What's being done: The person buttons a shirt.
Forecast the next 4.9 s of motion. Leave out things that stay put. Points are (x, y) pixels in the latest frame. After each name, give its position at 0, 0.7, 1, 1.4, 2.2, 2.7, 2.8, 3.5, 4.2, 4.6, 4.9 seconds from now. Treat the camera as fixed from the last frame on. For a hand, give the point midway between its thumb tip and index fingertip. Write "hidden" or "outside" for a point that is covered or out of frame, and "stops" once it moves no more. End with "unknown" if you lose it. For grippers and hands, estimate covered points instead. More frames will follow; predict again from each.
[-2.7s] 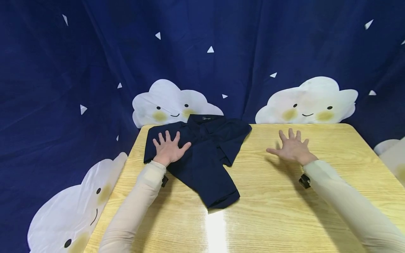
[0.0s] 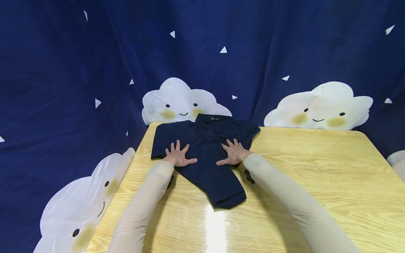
navy short-sleeved button-up shirt: (209, 156) (215, 157) (218, 158) (223, 159) (233, 159) (240, 160) (241, 160) (247, 159) stops
left hand: (194, 151) (199, 153) (203, 153) unknown

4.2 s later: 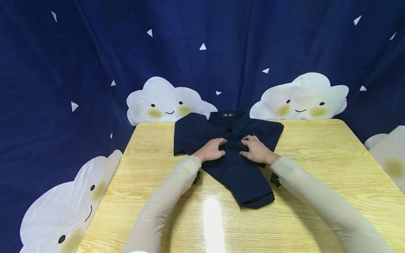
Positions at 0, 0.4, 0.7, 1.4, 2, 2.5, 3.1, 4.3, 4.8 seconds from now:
navy short-sleeved button-up shirt: (233, 154) (233, 154) (233, 154) (232, 156) (229, 157) (225, 161) (222, 164) stops
left hand: (228, 146) (232, 146) (234, 151) (222, 156) (208, 167) (191, 187) (174, 203) (194, 202) (194, 201)
right hand: (241, 148) (237, 150) (237, 152) (251, 149) (251, 149) (251, 149) (251, 148) (230, 162) (254, 164)

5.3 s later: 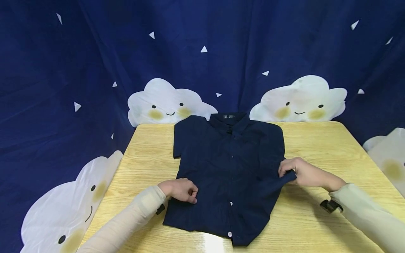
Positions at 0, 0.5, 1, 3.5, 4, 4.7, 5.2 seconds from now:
left hand: (195, 201) (195, 200) (195, 201) (194, 168) (197, 161) (198, 165) (231, 200)
right hand: (284, 182) (300, 196) (302, 194) (288, 169) (265, 156) (263, 147) (248, 131)

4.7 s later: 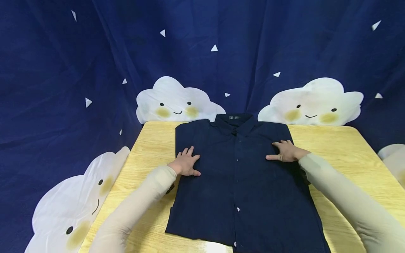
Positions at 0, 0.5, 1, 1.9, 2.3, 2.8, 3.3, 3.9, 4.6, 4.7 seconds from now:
left hand: (204, 165) (236, 203) (242, 221) (244, 240) (251, 244) (251, 248) (258, 250) (258, 252) (262, 252) (262, 252)
right hand: (271, 150) (256, 133) (247, 125) (245, 127) (246, 121) (241, 130) (248, 123) (250, 127) (253, 122) (253, 123)

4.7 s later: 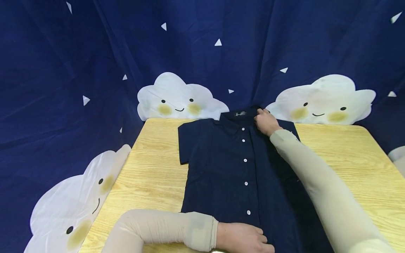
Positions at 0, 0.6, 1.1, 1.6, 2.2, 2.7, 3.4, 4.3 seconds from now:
left hand: outside outside outside (259, 247) (231, 167) unknown
right hand: (258, 122) (256, 125) (256, 134) (256, 133) (260, 137) (260, 143) (258, 142) (260, 133)

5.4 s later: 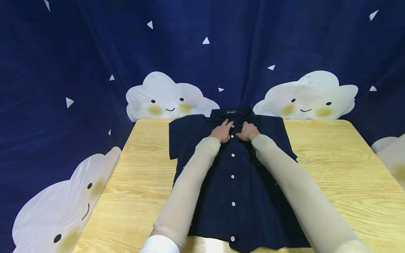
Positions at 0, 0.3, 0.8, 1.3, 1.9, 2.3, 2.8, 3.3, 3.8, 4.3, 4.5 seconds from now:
right hand: (242, 129) (242, 129) (243, 130) (247, 129) (244, 124) (241, 122) (238, 123) (235, 124) stops

